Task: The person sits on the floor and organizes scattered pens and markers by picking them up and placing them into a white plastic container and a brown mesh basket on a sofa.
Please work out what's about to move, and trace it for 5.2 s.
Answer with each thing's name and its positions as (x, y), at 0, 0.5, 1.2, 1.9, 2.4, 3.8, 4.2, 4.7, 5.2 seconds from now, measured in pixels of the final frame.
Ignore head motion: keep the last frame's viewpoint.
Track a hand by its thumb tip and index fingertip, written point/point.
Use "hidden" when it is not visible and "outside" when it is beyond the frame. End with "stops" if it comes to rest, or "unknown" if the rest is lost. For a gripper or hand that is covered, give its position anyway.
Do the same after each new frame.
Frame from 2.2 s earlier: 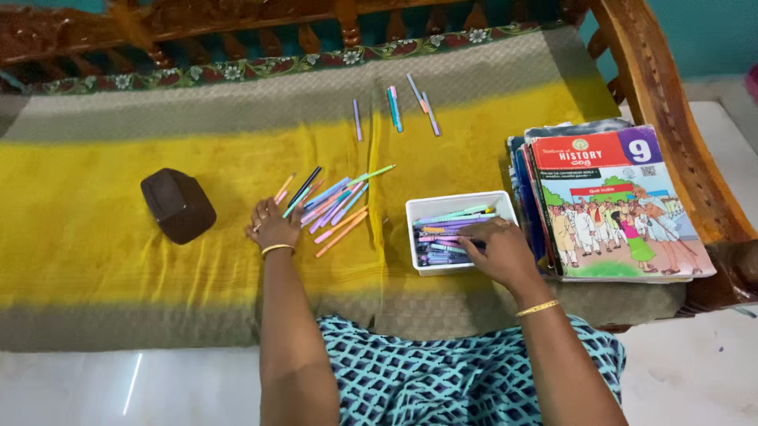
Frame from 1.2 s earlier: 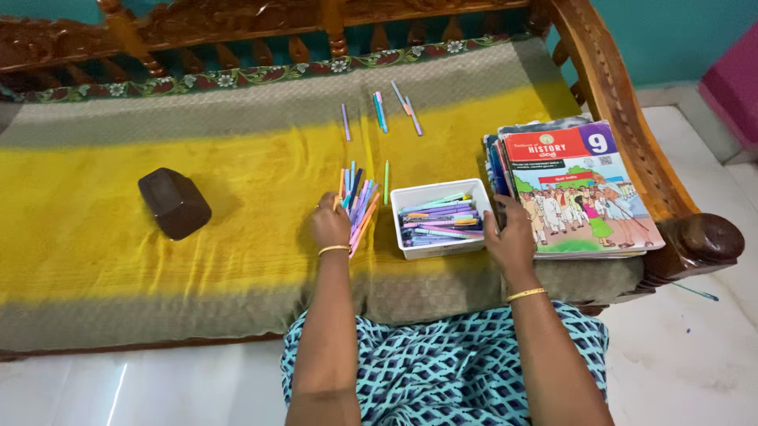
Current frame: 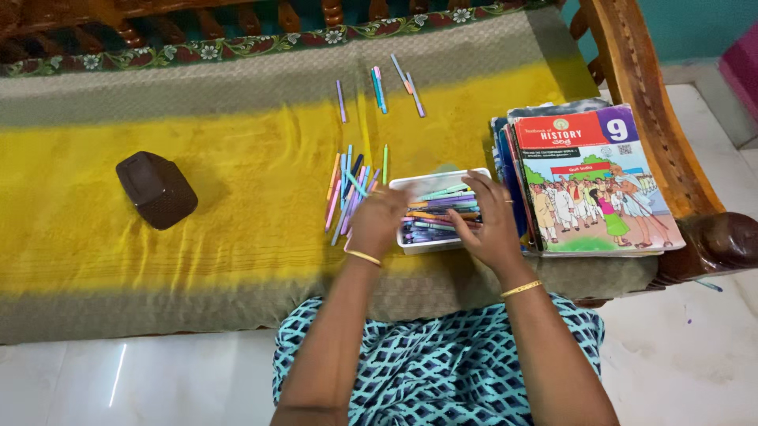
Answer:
left hand: (407, 198)/(403, 193) (337, 213)/(329, 211) (418, 212)/(418, 210) (333, 202)/(330, 205) (374, 192)/(366, 190) (451, 239)/(441, 219) (348, 218)/(333, 214) (423, 210)/(423, 199) (356, 209)/(350, 209)
right hand: (453, 212)/(466, 180) (450, 219)/(456, 201) (454, 221)/(455, 212) (461, 204)/(469, 184) (438, 223)/(445, 220) (452, 210)/(464, 189) (448, 222)/(449, 215) (453, 211)/(469, 175) (441, 223)/(447, 210)

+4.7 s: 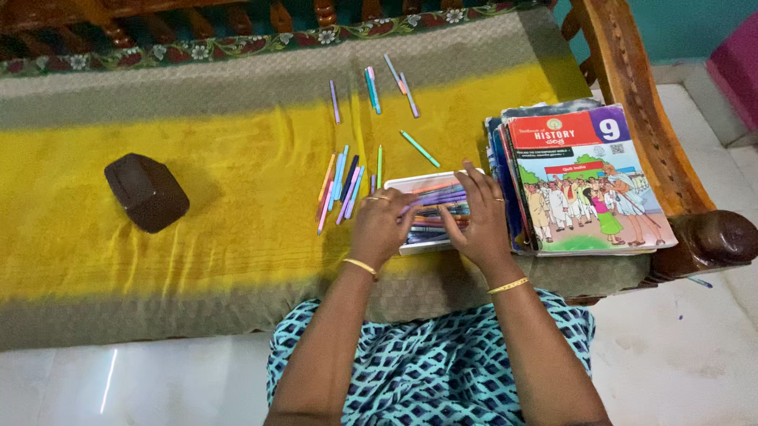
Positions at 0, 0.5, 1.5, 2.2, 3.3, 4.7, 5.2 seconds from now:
light green pen: (379, 167) (379, 167) (379, 167) (379, 167) (381, 203) (342, 192) (342, 192)
teal green pen: (419, 148) (419, 148) (419, 148) (419, 148) (381, 200) (376, 196) (376, 196)
purple pen: (334, 102) (334, 102) (334, 102) (334, 102) (332, 160) hidden hidden
bunch of teal, blue and pink pens: (373, 90) (373, 90) (373, 90) (373, 90) (341, 172) (329, 184) (329, 184)
left hand: (414, 209)/(413, 199) (348, 210)/(341, 210) (350, 196)/(344, 194) (349, 119)/(317, 115) (358, 205)/(383, 192) (295, 210)/(290, 210) (399, 205)/(400, 192)
right hand: (443, 210)/(458, 174) (432, 222)/(438, 210) (481, 193)/(493, 176) (445, 212)/(444, 201) (453, 209)/(454, 203) (454, 220)/(454, 206) (442, 232)/(445, 205)

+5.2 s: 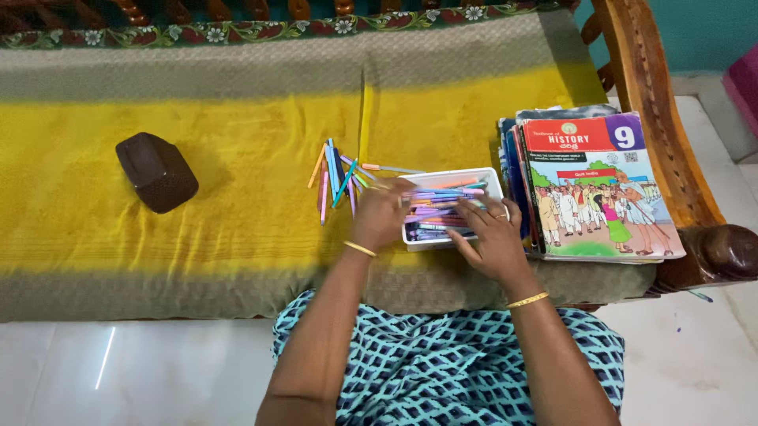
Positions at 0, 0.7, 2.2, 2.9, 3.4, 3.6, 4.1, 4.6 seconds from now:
orange pen: (317, 166) (317, 166) (317, 166) (317, 166) (314, 164) (407, 162) hidden hidden
pink pen: (323, 198) (323, 198) (343, 186) hidden hidden hidden hidden hidden
left hand: (409, 202)/(412, 189) (413, 215)/(412, 204) (337, 202)/(331, 204) (376, 187)/(369, 186) (319, 176)/(307, 185) (374, 196)/(387, 185) (319, 193)/(304, 195) (420, 207)/(419, 198)
right hand: (451, 232)/(456, 205) (451, 225)/(466, 187) (458, 218)/(475, 187) (451, 228)/(454, 213) (462, 220)/(468, 205) (461, 217)/(476, 186) (456, 228)/(460, 213) (444, 236)/(452, 206)

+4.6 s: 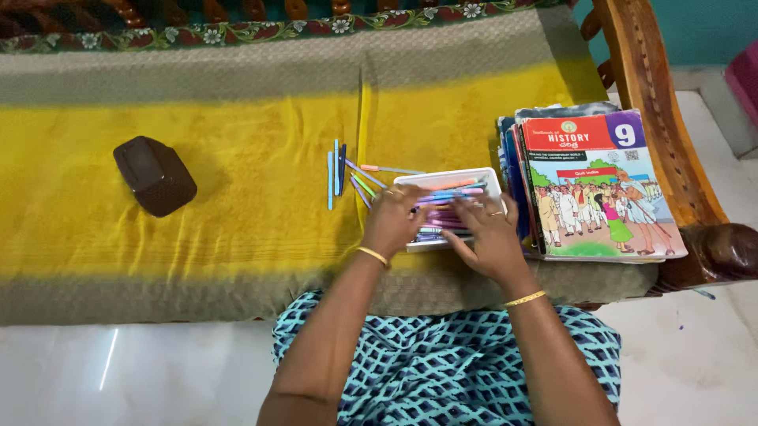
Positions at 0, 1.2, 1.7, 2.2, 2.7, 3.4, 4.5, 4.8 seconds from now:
light green pen: (364, 186) (364, 186) (364, 186) (364, 186) (364, 186) (364, 186) (377, 197) (378, 196)
dark navy pen: (342, 168) (342, 168) (342, 168) (338, 158) (448, 192) hidden hidden hidden
light blue pen: (336, 167) (336, 167) (336, 167) (336, 167) (337, 169) (435, 192) hidden hidden
left hand: (422, 205)/(421, 196) (367, 204)/(349, 186) (387, 192)/(388, 181) (330, 175)/(329, 176) (350, 183)/(337, 172) (425, 218)/(426, 211) (357, 180)/(359, 179) (356, 190)/(359, 187)
right hand: (446, 234)/(454, 204) (452, 221)/(469, 189) (439, 229)/(448, 202) (452, 218)/(466, 186) (443, 218)/(446, 207) (481, 194)/(481, 189) (455, 208)/(457, 188) (479, 195)/(481, 188)

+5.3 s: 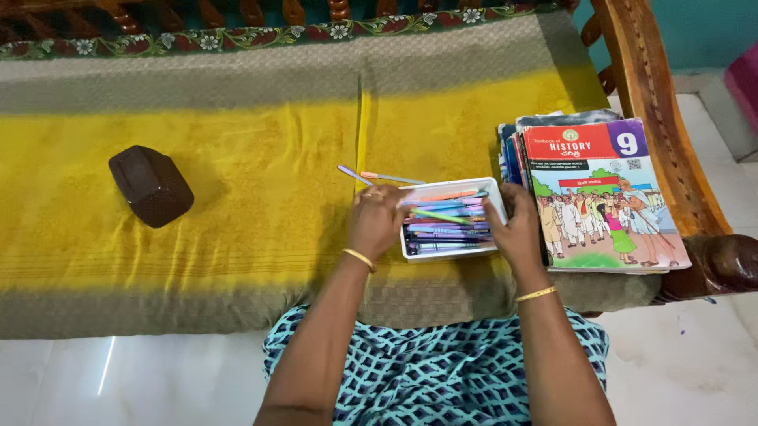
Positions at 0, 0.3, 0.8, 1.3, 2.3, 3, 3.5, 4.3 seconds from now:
white plastic container: (451, 218) (450, 221) (450, 221) (452, 222) (456, 216) (456, 216) (456, 216) (501, 159)
brown mesh basket: (150, 186) (150, 186) (150, 186) (150, 186) (150, 186) (150, 186) (171, 168) (190, 154)
light green pen: (441, 215) (461, 215) (461, 215) (461, 215) (461, 215) (461, 215) (461, 215) hidden
grey pen with lavender cap: (356, 176) (356, 176) (356, 176) (365, 194) hidden hidden hidden hidden
left hand: (395, 205)/(402, 197) (376, 205)/(386, 200) (399, 206)/(405, 199) (362, 198)/(359, 185) (377, 193)/(376, 189) (286, 163)/(255, 149) (205, 188)/(141, 189) (231, 192)/(189, 158)
right hand: (486, 202)/(504, 186) (486, 221)/(493, 199) (483, 222)/(485, 210) (484, 219)/(497, 206) (474, 219)/(476, 203) (472, 219)/(466, 207) (465, 218)/(467, 204) (456, 170)/(474, 163)

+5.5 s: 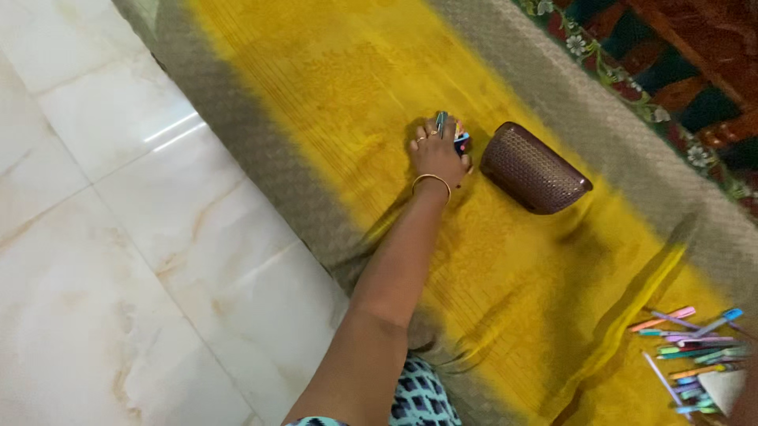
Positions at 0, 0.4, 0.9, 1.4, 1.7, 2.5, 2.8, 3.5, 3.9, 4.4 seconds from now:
brown mesh basket: (534, 168) (534, 176) (607, 299) (606, 387) (606, 387) (545, 233) (553, 227) (543, 226) stops
silver and yellow stapler: (442, 123) (460, 132) (530, 245) (507, 246) (503, 228) (550, 241) (534, 230) (527, 230) (528, 229) (536, 228)
small white eraser: hidden hidden hidden hidden hidden hidden (468, 213) (492, 220) (509, 225) (522, 253)
short peach crayon: hidden hidden hidden hidden hidden (447, 189) (445, 191) (497, 222) (495, 219) (503, 223)
bunch of small crayons: (461, 142) (460, 157) (509, 276) stops
left hand: (466, 159)/(447, 116) (466, 173)/(463, 138) (527, 235)/(530, 200) (485, 241)/(484, 235) (482, 235)/(488, 213) (527, 230)/(525, 200) (435, 185)/(432, 180) (467, 223)/(467, 199) (488, 187)/(487, 170) (468, 188)/(463, 185)
right hand: (635, 251)/(716, 236) (535, 199)/(565, 187) (583, 343)/(592, 329) outside (569, 415)/(681, 417) (514, 266)/(573, 239) (522, 261)/(583, 231) (511, 261)/(576, 230) stops

